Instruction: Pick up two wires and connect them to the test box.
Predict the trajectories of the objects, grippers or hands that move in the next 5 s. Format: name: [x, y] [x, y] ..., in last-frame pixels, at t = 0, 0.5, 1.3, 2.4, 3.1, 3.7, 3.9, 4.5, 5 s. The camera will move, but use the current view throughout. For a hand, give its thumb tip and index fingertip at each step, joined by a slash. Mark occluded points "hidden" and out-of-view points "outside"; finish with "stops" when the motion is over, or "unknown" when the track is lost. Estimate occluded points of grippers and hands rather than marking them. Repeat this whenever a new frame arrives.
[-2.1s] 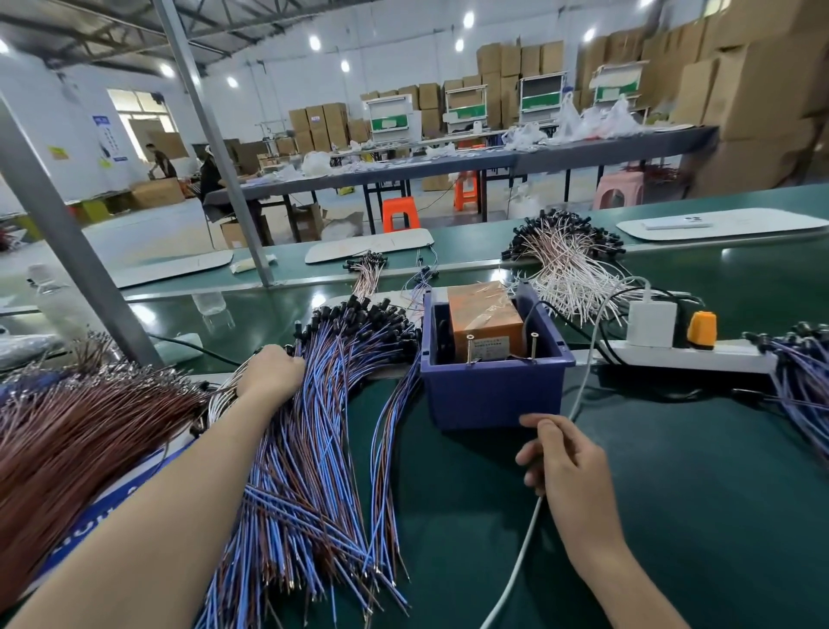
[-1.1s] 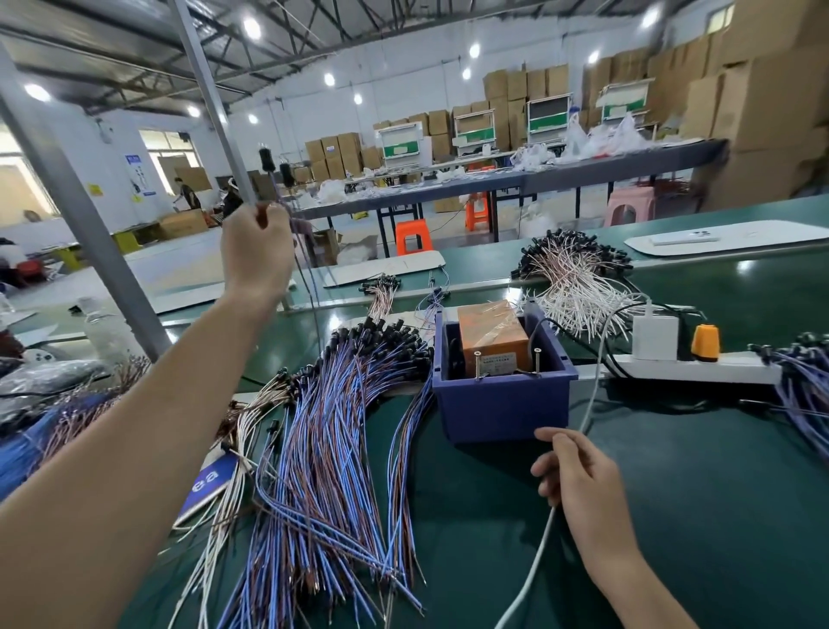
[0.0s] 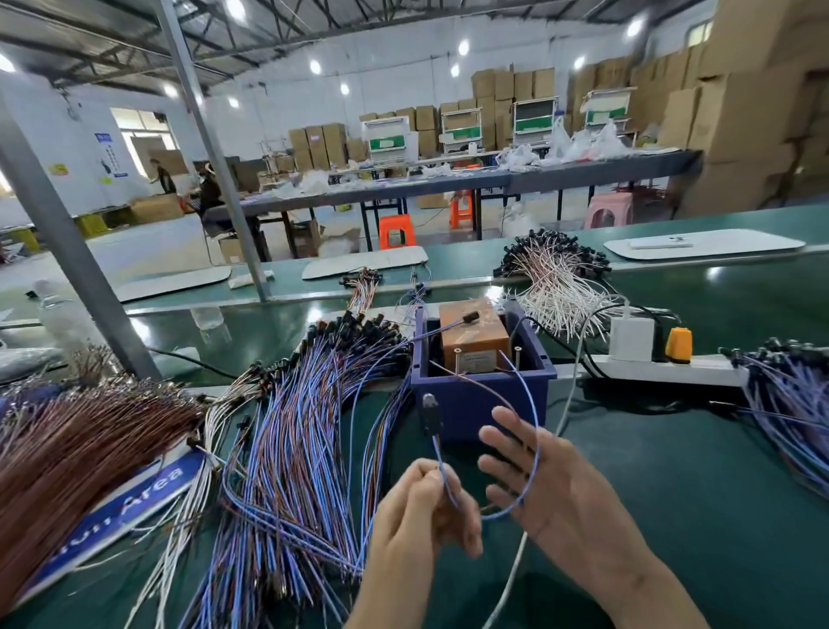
blue and brown wire pair with black socket: [499, 512] [503, 533] [511, 541] [515, 544] [518, 564] [518, 566] [519, 566] [519, 567] [521, 553]
blue and brown wire pair with black socket: [359, 389] [359, 389] [295, 356] hidden hidden hidden hidden hidden hidden
left hand: [460, 477]/[452, 496] [386, 434]/[402, 467] [302, 354]/[284, 347] [399, 391]/[413, 377] [423, 396]/[432, 385] [426, 393]/[437, 386] [426, 394]/[440, 387] [426, 392]/[440, 385] [409, 388]/[424, 380]
right hand: [524, 432]/[488, 417] [569, 421]/[535, 404] [529, 430]/[507, 416] [583, 417]/[575, 400] [549, 431]/[538, 415] [550, 431]/[538, 414] [548, 433]/[539, 414] [547, 433]/[538, 414] [577, 417]/[569, 413]

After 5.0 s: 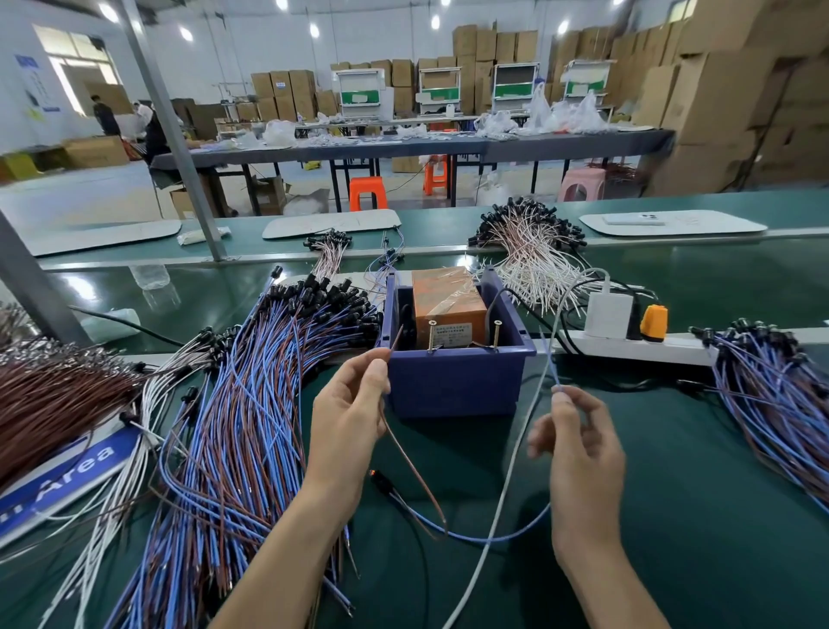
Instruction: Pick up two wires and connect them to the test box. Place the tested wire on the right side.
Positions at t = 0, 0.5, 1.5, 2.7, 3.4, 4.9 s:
blue and brown wire pair with black socket: [492, 539] [495, 564] [558, 493] outside hidden hidden
left hand: [377, 362]/[394, 354] [469, 415]/[470, 403] [556, 513]/[545, 462] outside/[824, 293] [594, 423]/[611, 389] [249, 337]/[250, 352]
right hand: [556, 397]/[550, 392] [497, 416]/[488, 410] [588, 395]/[559, 395] outside [599, 436]/[578, 433] [532, 416]/[509, 411]

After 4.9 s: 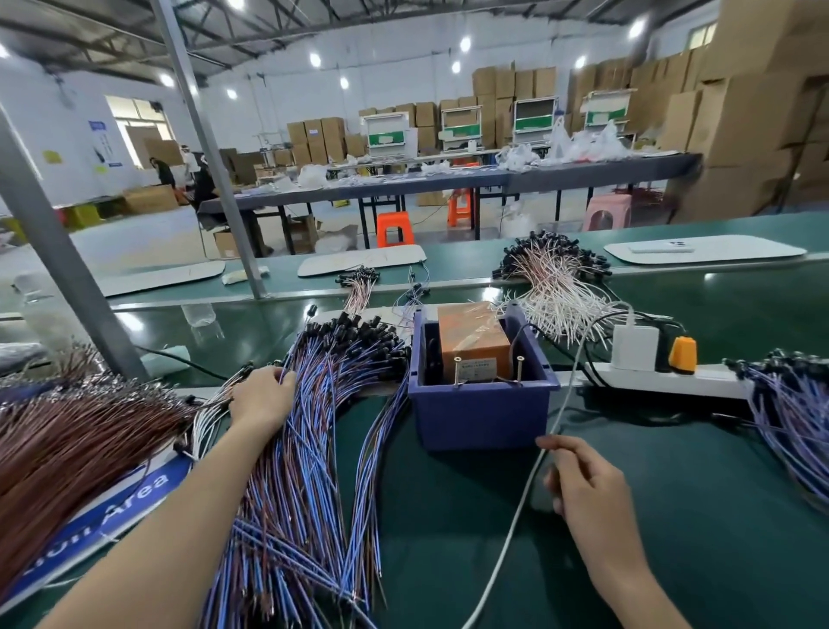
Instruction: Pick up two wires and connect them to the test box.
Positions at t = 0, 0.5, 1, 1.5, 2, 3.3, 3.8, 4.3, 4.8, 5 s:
blue and brown wire pair with black socket: hidden [294, 210] hidden hidden hidden hidden [548, 581] [522, 600] [523, 600] [522, 593]
left hand: [289, 372]/[289, 386] [299, 192]/[318, 216] unknown

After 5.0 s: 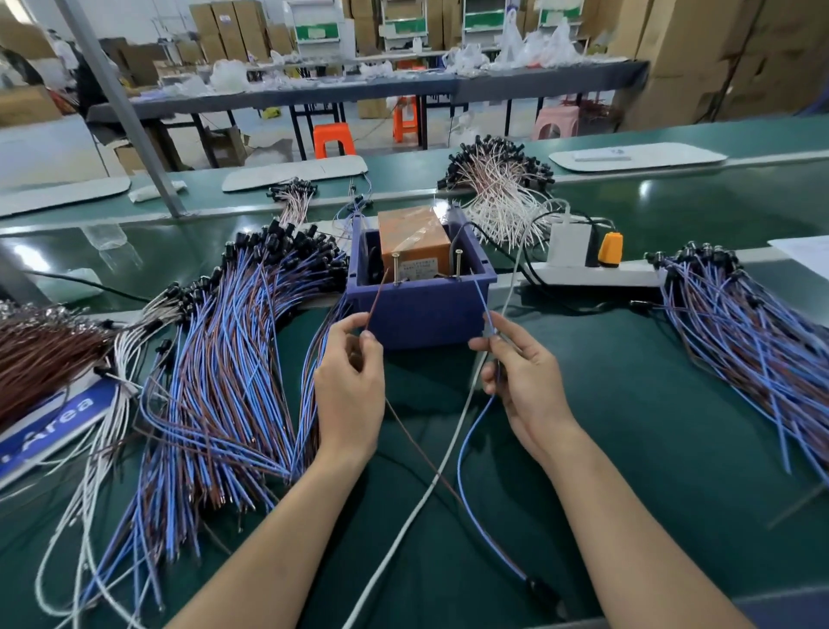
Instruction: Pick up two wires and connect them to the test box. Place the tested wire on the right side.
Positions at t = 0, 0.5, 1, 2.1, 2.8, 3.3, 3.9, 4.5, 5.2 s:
blue and brown wire pair with black socket: [460, 464] [462, 480] [461, 478] [461, 475] [473, 466] [496, 465] [571, 307] [759, 343] hidden
left hand: [367, 334]/[376, 321] [370, 343]/[378, 331] [373, 341]/[381, 328] [368, 337]/[374, 325] [436, 353]/[444, 339] [482, 435]/[527, 428] [539, 268]/[556, 295] [735, 270]/[740, 271] [464, 353]/[470, 372]
right hand: [490, 343]/[484, 313] [488, 347]/[485, 319] [486, 344]/[483, 315] [488, 345]/[480, 324] [461, 358]/[444, 345] [509, 339]/[482, 328] [693, 349]/[672, 341] [816, 411]/[785, 400] [456, 361]/[431, 363]

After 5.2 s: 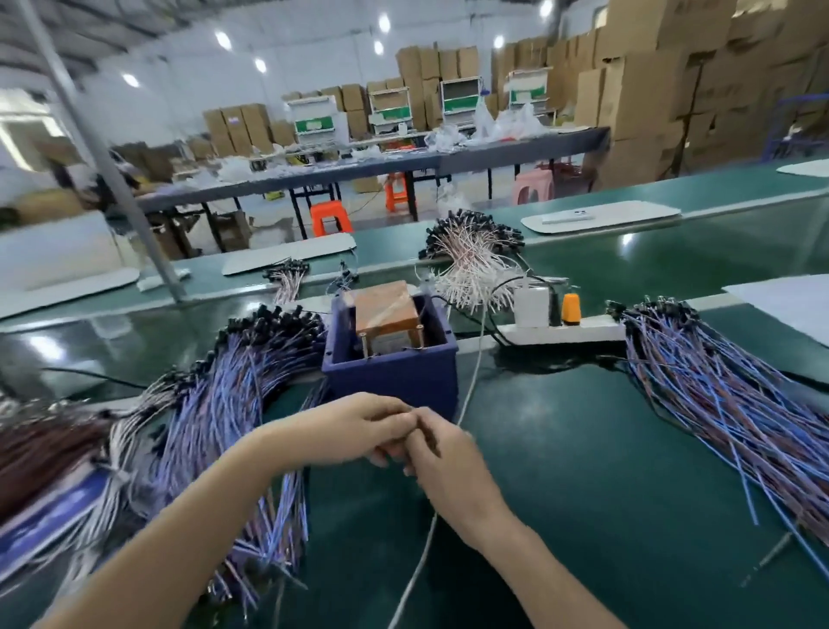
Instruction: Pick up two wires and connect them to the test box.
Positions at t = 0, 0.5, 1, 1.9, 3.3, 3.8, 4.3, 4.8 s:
blue and brown wire pair with black socket: hidden hidden [285, 409] [280, 334] [381, 496] [366, 480] [370, 475] [371, 467]
left hand: [417, 417]/[426, 434] [283, 394]/[290, 407] [297, 374]/[300, 387] [207, 299]/[232, 311] [360, 421]/[365, 433] [344, 403]/[361, 398] [339, 400]/[357, 395] [343, 393]/[359, 391]
right hand: [408, 425]/[384, 429] [344, 426]/[316, 430] [361, 420]/[334, 421] [362, 304]/[327, 296] [426, 397]/[418, 392] [430, 386]/[422, 392] [426, 392]/[421, 386] [427, 377]/[427, 380]

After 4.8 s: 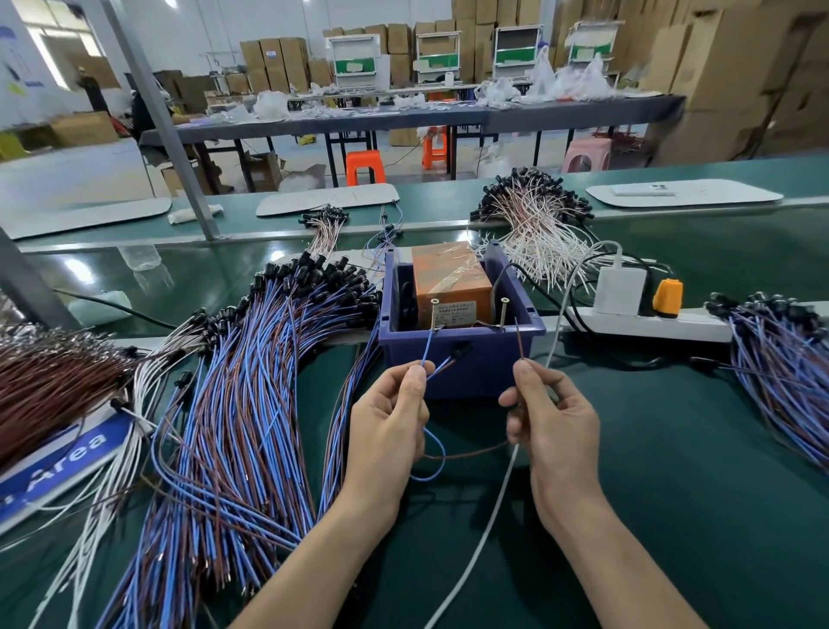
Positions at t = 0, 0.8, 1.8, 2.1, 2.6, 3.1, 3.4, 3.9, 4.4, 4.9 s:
blue and brown wire pair with black socket: [443, 460] [442, 463] [442, 465] [444, 465] [448, 475] [458, 481] [457, 489] [464, 486] [453, 476] [457, 473]
left hand: [417, 368]/[436, 369] [416, 368]/[436, 372] [416, 368]/[436, 372] [412, 367]/[435, 370] [429, 374]/[447, 376] [450, 389]/[460, 389] [452, 389]/[461, 395] [432, 365]/[435, 377] [423, 352]/[436, 362] [425, 350]/[442, 361]
right hand: [518, 363]/[516, 367] [512, 366]/[509, 369] [508, 365]/[503, 369] [508, 365]/[506, 368] [488, 371]/[483, 374] [461, 395]/[448, 378] [467, 386]/[442, 381] [508, 357]/[494, 357] [502, 356]/[481, 353] [506, 352]/[486, 351]

